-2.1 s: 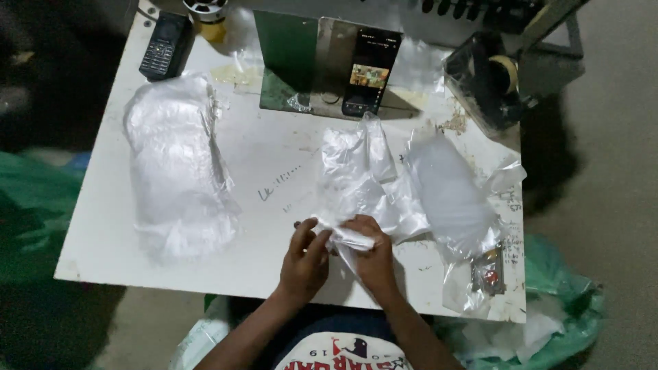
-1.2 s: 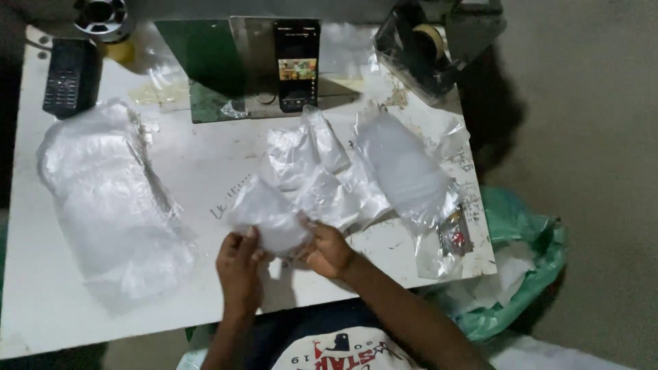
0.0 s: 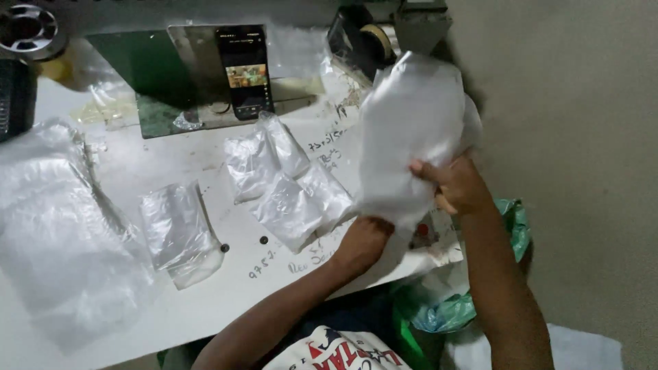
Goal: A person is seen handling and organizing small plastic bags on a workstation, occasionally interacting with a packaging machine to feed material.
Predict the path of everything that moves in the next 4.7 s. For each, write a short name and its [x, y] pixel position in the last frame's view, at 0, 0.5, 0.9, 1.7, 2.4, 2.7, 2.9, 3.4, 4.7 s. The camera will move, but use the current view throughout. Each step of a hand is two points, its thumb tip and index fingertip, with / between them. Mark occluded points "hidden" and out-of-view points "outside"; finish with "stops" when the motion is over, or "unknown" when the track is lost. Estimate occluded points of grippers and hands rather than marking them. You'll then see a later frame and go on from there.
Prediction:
bundle of clear plastic bags: [409, 139] [326, 279] [289, 330] [269, 338] [220, 264] [272, 224] [313, 217] [271, 260] [302, 221]
single clear plastic bag: hidden hidden hidden hidden hidden [105, 285] [191, 252] [268, 238] [279, 223]
left hand: [387, 237]/[386, 233] [317, 271]/[305, 248] [274, 336]/[286, 315] [253, 276]/[295, 278] [111, 287]/[87, 289] [76, 300]/[77, 305] [217, 266]/[229, 252] [251, 248]/[251, 240] [278, 229]/[276, 228]
right hand: [408, 162]/[418, 141] [336, 263]/[325, 253] [312, 342]/[281, 315] [307, 322]/[294, 315] [262, 245]/[250, 221] [296, 215]/[298, 189] [344, 210]/[346, 188] [318, 265]/[294, 249] [316, 219]/[315, 202]

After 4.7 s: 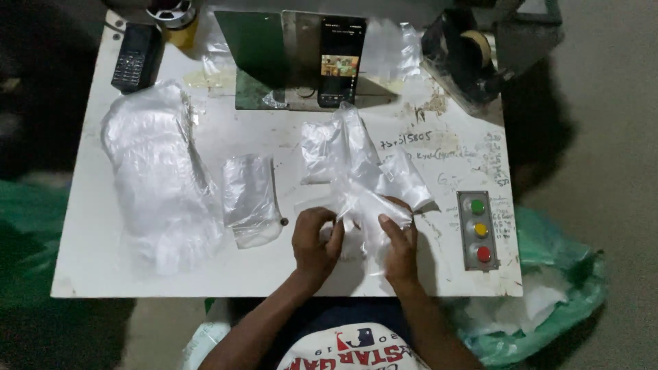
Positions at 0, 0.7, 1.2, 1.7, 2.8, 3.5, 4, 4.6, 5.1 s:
bundle of clear plastic bags: [375, 211] [350, 213] [336, 225] [306, 231] [328, 274] [302, 234] [305, 227] [323, 237] [325, 231]
single clear plastic bag: [339, 211] [347, 210] [336, 220] [306, 224] [327, 270] [304, 231] [305, 223] [323, 234] [325, 228]
left hand: [337, 216]/[336, 215] [355, 257]/[362, 249] [328, 238]/[321, 209] [325, 249]/[319, 221] [321, 260]/[318, 250] [297, 251]/[291, 248] [319, 250]/[313, 240] [345, 255]/[343, 250] [346, 251]/[344, 248]
right hand: [376, 215]/[378, 199] [356, 213]/[356, 235] [359, 198]/[358, 188] [315, 203]/[304, 173] [329, 248]/[328, 242] [501, 75]/[494, 77] [510, 85]/[513, 93] [512, 111]/[522, 118] [543, 80]/[543, 82]

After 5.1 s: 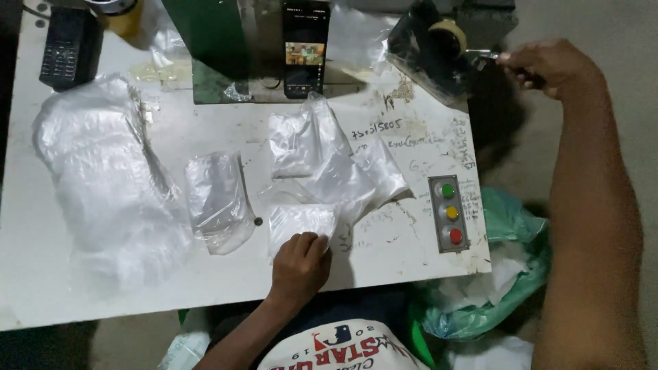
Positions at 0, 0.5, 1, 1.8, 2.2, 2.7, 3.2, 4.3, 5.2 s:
folded packet of plastic bags: [218, 199] [218, 199] [218, 199] [218, 199] [218, 199] [218, 199] [218, 199] [308, 208] [269, 140]
bundle of clear plastic bags: [302, 226] [300, 219] [346, 218] hidden hidden hidden hidden hidden hidden
pile of folded plastic packets: [334, 156] [334, 156] [334, 156] [308, 163] [370, 133] [473, 197] [496, 278] hidden hidden
single clear plastic bag: [302, 223] [300, 217] [346, 218] hidden hidden hidden hidden hidden hidden
bundle of clear plastic bags: hidden hidden hidden hidden hidden hidden hidden [155, 35] [162, 13]
strip of clear tape: [481, 53] [363, 192] hidden hidden hidden hidden hidden hidden hidden
left hand: [325, 244]/[324, 241] [323, 238]/[326, 236] [317, 206]/[317, 196] [275, 149]/[283, 145] [294, 187]/[287, 173] [329, 223]/[322, 187] [216, 216]/[218, 189] [279, 182]/[283, 181] outside/[159, 16]
right hand: [501, 61]/[500, 63] [368, 176]/[372, 184] [352, 218]/[359, 197] [300, 166]/[337, 114] [358, 158]/[367, 133] [483, 223]/[485, 209] [529, 280]/[576, 307] [323, 222]/[327, 202] [339, 20]/[376, 30]

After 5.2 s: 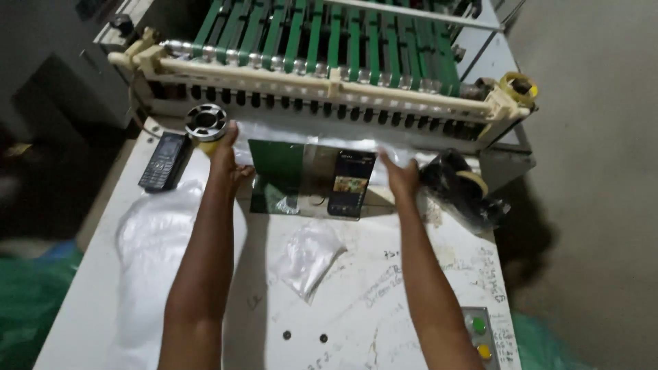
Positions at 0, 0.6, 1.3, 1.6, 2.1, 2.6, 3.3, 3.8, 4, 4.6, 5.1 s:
bundle of clear plastic bags: [245, 146] [199, 165] outside outside [370, 355] [353, 347] [343, 359] outside [438, 333] [392, 361] [370, 363]
bundle of clear plastic bags: [393, 164] [413, 219] [423, 253] stops
single clear plastic bag: hidden hidden hidden hidden hidden hidden hidden [196, 342] [337, 331] [355, 320] [333, 315]
left hand: [236, 119]/[235, 133] [199, 177]/[185, 177] outside/[308, 331] [333, 369]/[311, 331] [347, 359]/[350, 340] [339, 324]/[328, 293] [298, 347]/[292, 319] [179, 338]/[179, 339] [311, 331]/[312, 321] [336, 348]/[333, 342] [302, 333]/[301, 325]
right hand: [380, 151]/[410, 158] [411, 248]/[411, 227] [333, 321]/[331, 317] [392, 332]/[360, 330] [369, 351]/[368, 344] outside/[346, 327] [360, 362]/[351, 339] [368, 369]/[368, 343] [439, 332]/[458, 325] [398, 362]/[392, 335] [378, 356]/[359, 340]

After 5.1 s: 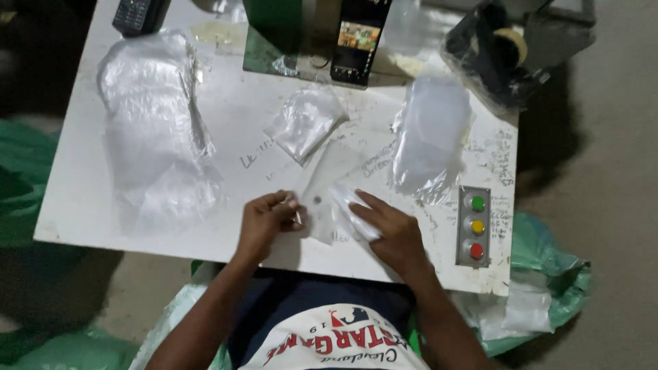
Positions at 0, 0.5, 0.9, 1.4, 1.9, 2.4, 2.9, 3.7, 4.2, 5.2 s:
bundle of clear plastic bags: [357, 213] [375, 217] [336, 234] [382, 216] [376, 189] [348, 197] [366, 220] [341, 257] [304, 200] [337, 221]
single clear plastic bag: [329, 190] [307, 200] [325, 226] [380, 214] [374, 186] [348, 197] [366, 220] [341, 257] [304, 200] [337, 221]
left hand: [297, 203]/[297, 199] [286, 201]/[287, 197] [325, 215]/[317, 208] [354, 203]/[370, 193] [385, 217]/[386, 216] [336, 215]/[340, 188] [344, 213]/[351, 209] [338, 242]/[333, 233] [306, 220]/[308, 204] [332, 197]/[337, 199]
right hand: [369, 225]/[351, 208] [373, 219]/[374, 203] [344, 240]/[347, 215] [381, 223]/[376, 205] [385, 196]/[381, 196] [378, 210]/[367, 175] [370, 238]/[368, 220] [349, 240]/[353, 241] [572, 47]/[542, 67] [341, 199]/[349, 218]

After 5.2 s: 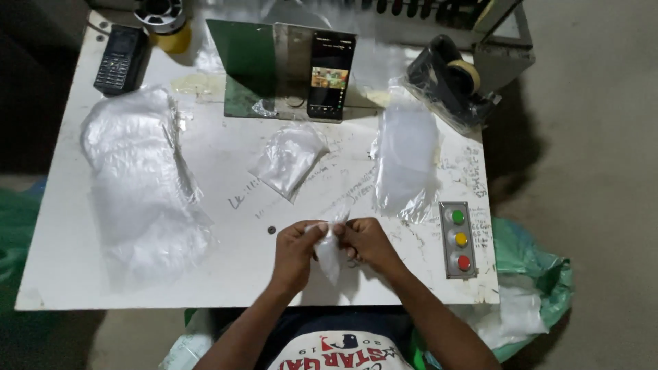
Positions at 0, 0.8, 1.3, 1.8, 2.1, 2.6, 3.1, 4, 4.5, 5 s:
bundle of clear plastic bags: [330, 247] [227, 188] stops
bundle of clear plastic bags: [406, 160] [392, 170] [378, 212] [360, 207] [355, 217] [346, 224] [369, 226] [387, 241] [392, 235] [370, 245]
single clear plastic bag: [330, 247] [227, 188] stops
left hand: [323, 224]/[328, 226] [314, 206]/[289, 175] [379, 217]/[368, 212] [332, 227]/[337, 219] [338, 200]/[329, 185] [339, 221]/[337, 214] [137, 238]/[132, 241] [349, 243]/[333, 213] [328, 207]/[325, 204] [346, 224]/[344, 223]
right hand: [332, 226]/[342, 242] [388, 162]/[409, 150] [384, 213]/[388, 204] [372, 237]/[379, 213] [348, 246]/[352, 205] [341, 244]/[355, 213] [369, 231]/[378, 208] [396, 253]/[382, 233] [402, 251]/[388, 231] [366, 246]/[367, 225]

